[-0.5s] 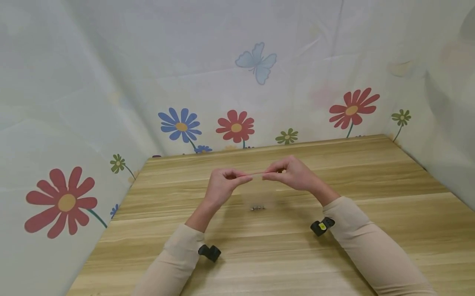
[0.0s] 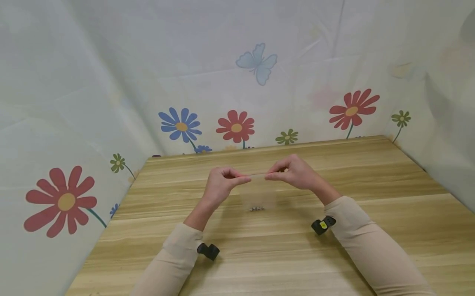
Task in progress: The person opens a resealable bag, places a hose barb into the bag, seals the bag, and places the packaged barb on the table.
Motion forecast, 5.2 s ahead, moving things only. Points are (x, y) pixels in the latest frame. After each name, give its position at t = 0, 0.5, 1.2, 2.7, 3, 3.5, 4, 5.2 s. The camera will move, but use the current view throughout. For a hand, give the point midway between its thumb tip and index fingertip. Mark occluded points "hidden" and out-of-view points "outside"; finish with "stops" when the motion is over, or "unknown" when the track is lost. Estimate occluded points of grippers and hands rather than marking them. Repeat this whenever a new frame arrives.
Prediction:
clear resealable bag containing a metal hose barb: (258, 194) (258, 194) (257, 194) (257, 195) (257, 196) (257, 197) (253, 206) (249, 203)
left hand: (243, 178) (241, 179) (247, 178) (245, 183) (245, 181) (241, 183) (235, 191) (230, 179)
right hand: (261, 177) (262, 178) (256, 178) (258, 182) (259, 182) (260, 181) (258, 192) (254, 179)

